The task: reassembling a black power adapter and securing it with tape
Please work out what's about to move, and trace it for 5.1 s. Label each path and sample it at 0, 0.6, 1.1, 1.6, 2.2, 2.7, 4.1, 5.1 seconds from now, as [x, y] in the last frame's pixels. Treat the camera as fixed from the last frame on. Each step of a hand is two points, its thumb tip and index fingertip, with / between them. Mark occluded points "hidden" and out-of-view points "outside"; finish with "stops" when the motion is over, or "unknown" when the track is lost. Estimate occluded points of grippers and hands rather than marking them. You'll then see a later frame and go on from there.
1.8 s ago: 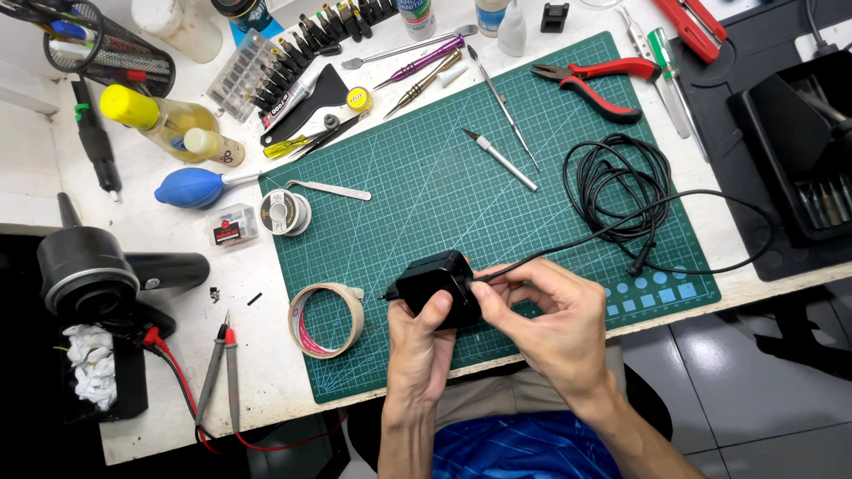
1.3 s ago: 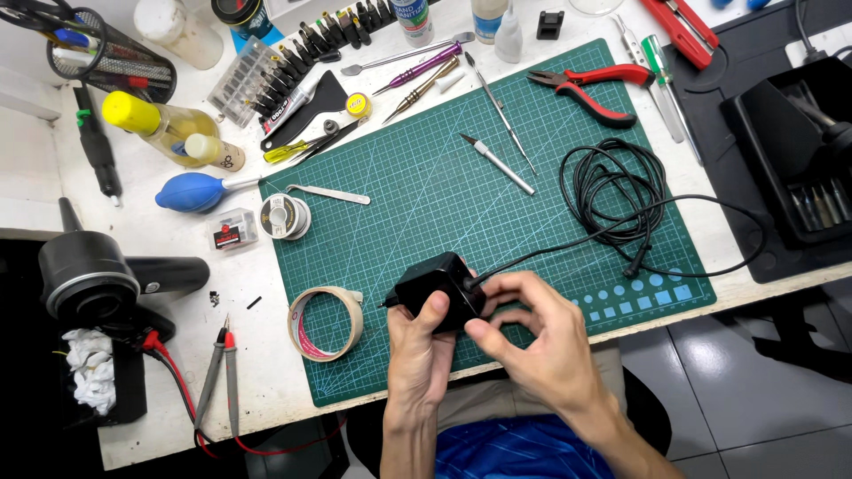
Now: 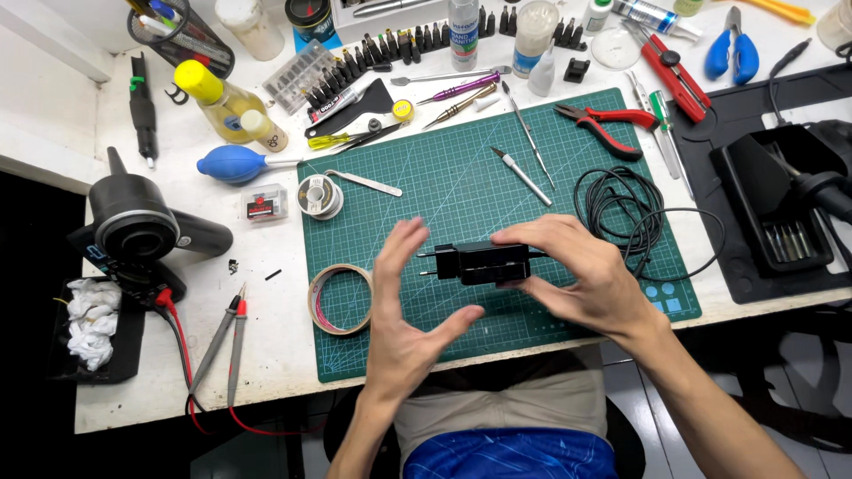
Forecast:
black power adapter with cable: [493, 263] [490, 275] [497, 289] [500, 285] [507, 279] [518, 293] [535, 266] [509, 285]
left hand: [473, 304]/[417, 230] [497, 301]/[477, 253] [501, 309]/[485, 264] [506, 308]/[486, 262] [507, 304]/[477, 263] [509, 306]/[493, 274] [531, 291]/[503, 261] [487, 300]/[460, 245]
right hand: [503, 278]/[499, 240] [502, 298]/[496, 250] [501, 302]/[499, 264] [503, 293]/[503, 260] [522, 286]/[520, 252] [521, 297]/[526, 266] [572, 279]/[543, 244] [520, 302]/[517, 265]

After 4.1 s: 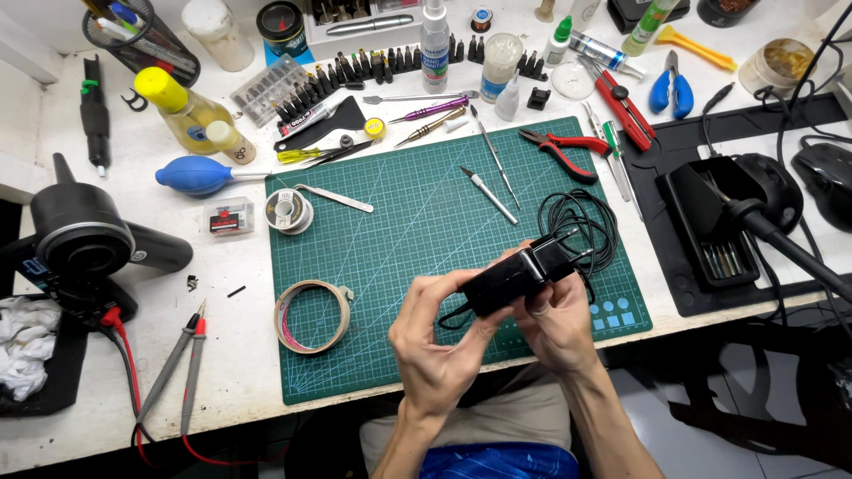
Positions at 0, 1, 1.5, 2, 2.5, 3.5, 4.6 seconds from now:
black power adapter with cable: [506, 281] [483, 299] [470, 303] [474, 300] [479, 292] [477, 308] [489, 296]
left hand: [504, 304]/[477, 275] [461, 313]/[436, 260] [472, 319]/[459, 281] [483, 324]/[469, 273] [469, 306]/[450, 273] [502, 326]/[466, 289] [498, 313]/[475, 279]
right hand: [540, 293]/[512, 260] [493, 315]/[491, 279] [480, 327]/[486, 280] [507, 304]/[481, 274] [494, 356]/[528, 293] [515, 318]/[497, 272] [511, 313]/[507, 271]

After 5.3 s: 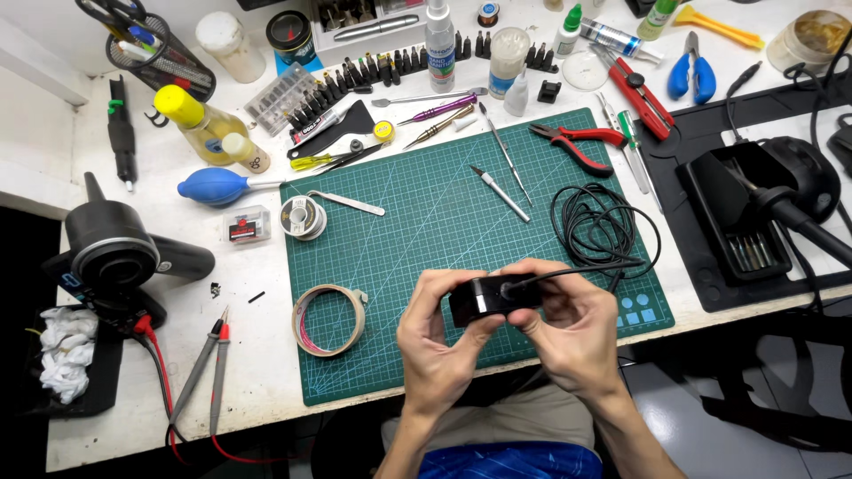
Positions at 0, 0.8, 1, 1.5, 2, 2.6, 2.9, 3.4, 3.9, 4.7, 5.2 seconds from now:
black power adapter with cable: [494, 298] [526, 347] [526, 342] [494, 320] [492, 308] [520, 322] [526, 337] [528, 335] [494, 307] [501, 347] [485, 337]
left hand: [500, 314]/[480, 279] [547, 336]/[524, 303] [547, 334]/[522, 298] [526, 323]/[500, 282] [482, 320]/[483, 283] [481, 322]/[487, 293] [485, 357]/[502, 312] [484, 352]/[504, 315] [492, 331]/[477, 293] [508, 358]/[493, 324] [498, 367]/[469, 319]
right hand: [505, 314]/[509, 272] [538, 306]/[514, 288] [523, 301]/[506, 281] [518, 315]/[513, 288] [496, 328]/[503, 289] [498, 336]/[518, 297] [503, 351]/[523, 315] [505, 344]/[525, 311] [509, 327]/[518, 291] [520, 355]/[522, 323] [520, 354]/[512, 311]

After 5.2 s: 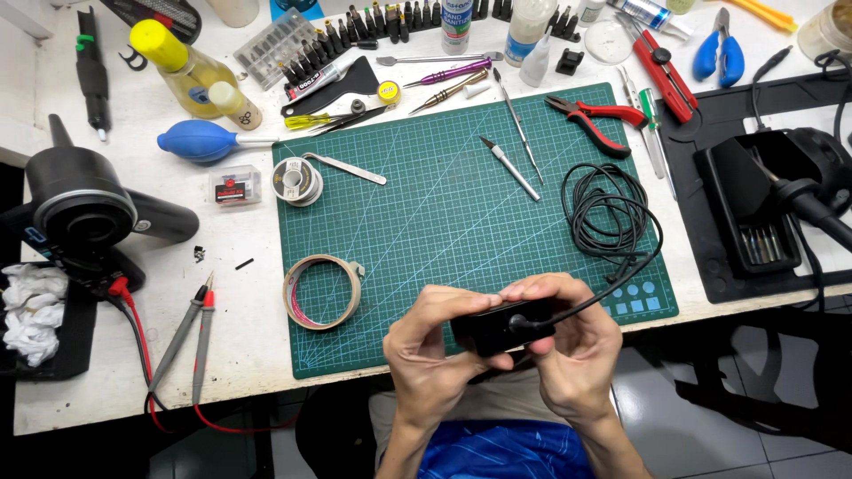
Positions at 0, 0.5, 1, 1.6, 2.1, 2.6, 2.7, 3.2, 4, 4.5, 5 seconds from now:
black power adapter with cable: [503, 326] [474, 310] [466, 278] [464, 267] [468, 271] [468, 271] [468, 271] [471, 266] [468, 274] [479, 269] [479, 281]
roll of beige masking tape: [321, 291] [321, 291] [321, 291] [321, 291] [351, 301] [506, 387] [520, 382] [571, 404] [543, 271] [553, 343] [554, 360]
left hand: [514, 358]/[484, 305] [503, 322]/[481, 283] [484, 259]/[480, 256] [420, 247]/[400, 222] [368, 341]/[364, 332] [493, 455]/[489, 426] [463, 394]/[465, 366] [462, 301]/[496, 256] [468, 300]/[473, 255] [470, 291]/[478, 269] [465, 304]/[479, 284]
right hand: [540, 346]/[528, 298] [513, 313]/[505, 276] [475, 313]/[465, 243] [472, 301]/[469, 232] [372, 330]/[366, 271] [531, 370]/[511, 360] [554, 374]/[535, 364] [558, 373]/[556, 362] [503, 285]/[503, 259] [538, 323]/[514, 289] [532, 324]/[522, 314]

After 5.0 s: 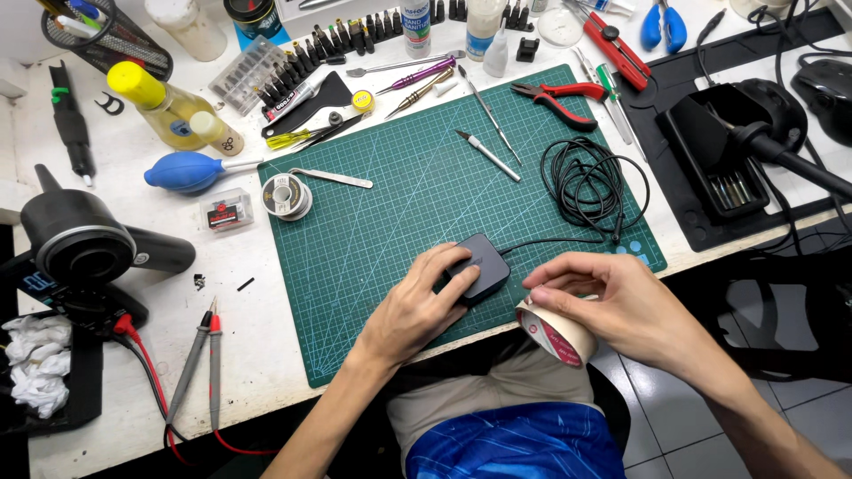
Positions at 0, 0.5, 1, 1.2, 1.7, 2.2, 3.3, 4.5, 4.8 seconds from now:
black power adapter with cable: [474, 267] [475, 271] [469, 273] [471, 285] [465, 289] [459, 291] [464, 284] [453, 280] [454, 282]
roll of beige masking tape: [556, 331] [530, 318] [522, 284] [516, 272] [503, 271] [490, 282] [496, 255] [479, 258] [476, 265]
left hand: [465, 293]/[475, 271] [479, 301]/[479, 276] [481, 306]/[475, 277] [479, 302]/[474, 271] [481, 306]/[464, 269] [478, 305]/[462, 266] [470, 303]/[458, 254] [473, 297]/[451, 251] [477, 295]/[452, 254]
right hand: [531, 299]/[520, 293] [496, 289]/[488, 262] [479, 263]/[483, 245] [469, 259]/[480, 236] [474, 253]/[486, 241] [448, 240]/[513, 267] [530, 257]/[505, 248] [504, 262]/[485, 251] [496, 276]/[483, 266]

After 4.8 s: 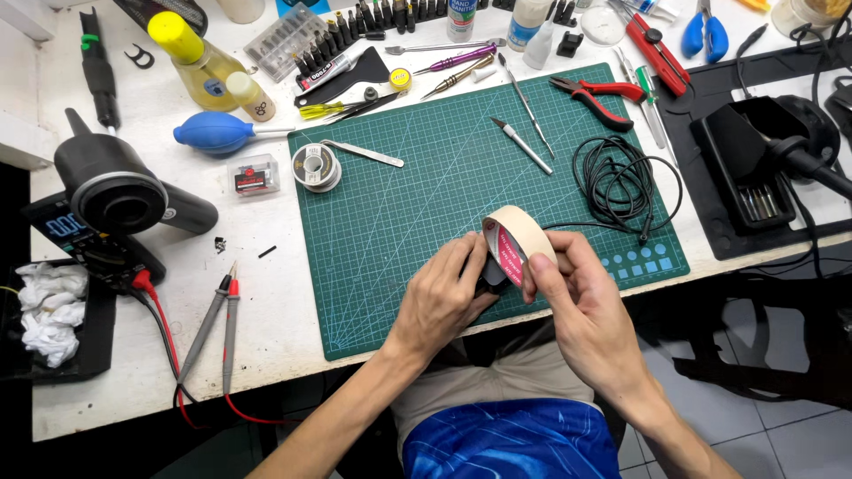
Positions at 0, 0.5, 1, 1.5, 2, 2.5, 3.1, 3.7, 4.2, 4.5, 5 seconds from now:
black power adapter with cable: [487, 266] [496, 258] [499, 258] [498, 256] [504, 257] [483, 255] [473, 240] [479, 233] stops
roll of beige masking tape: [518, 247] [545, 296] [548, 299] [549, 299] [552, 298] [525, 233] [487, 191] [535, 250] [535, 280] [534, 275] [539, 265]
left hand: [505, 282]/[486, 239] [502, 282]/[484, 235] [499, 282]/[484, 237] [491, 291]/[496, 234] [504, 273]/[515, 241] [504, 262]/[490, 222] [494, 243]/[481, 220] [494, 243]/[480, 213] stops
right hand: [539, 260]/[523, 250] [563, 318]/[549, 302] [570, 328]/[555, 312] [569, 329]/[554, 313] [572, 323]/[558, 307] [539, 250]/[520, 266] [490, 167]/[474, 208] [555, 246]/[534, 276] [551, 288]/[531, 312] [556, 253]/[543, 272] [519, 235]/[486, 204]

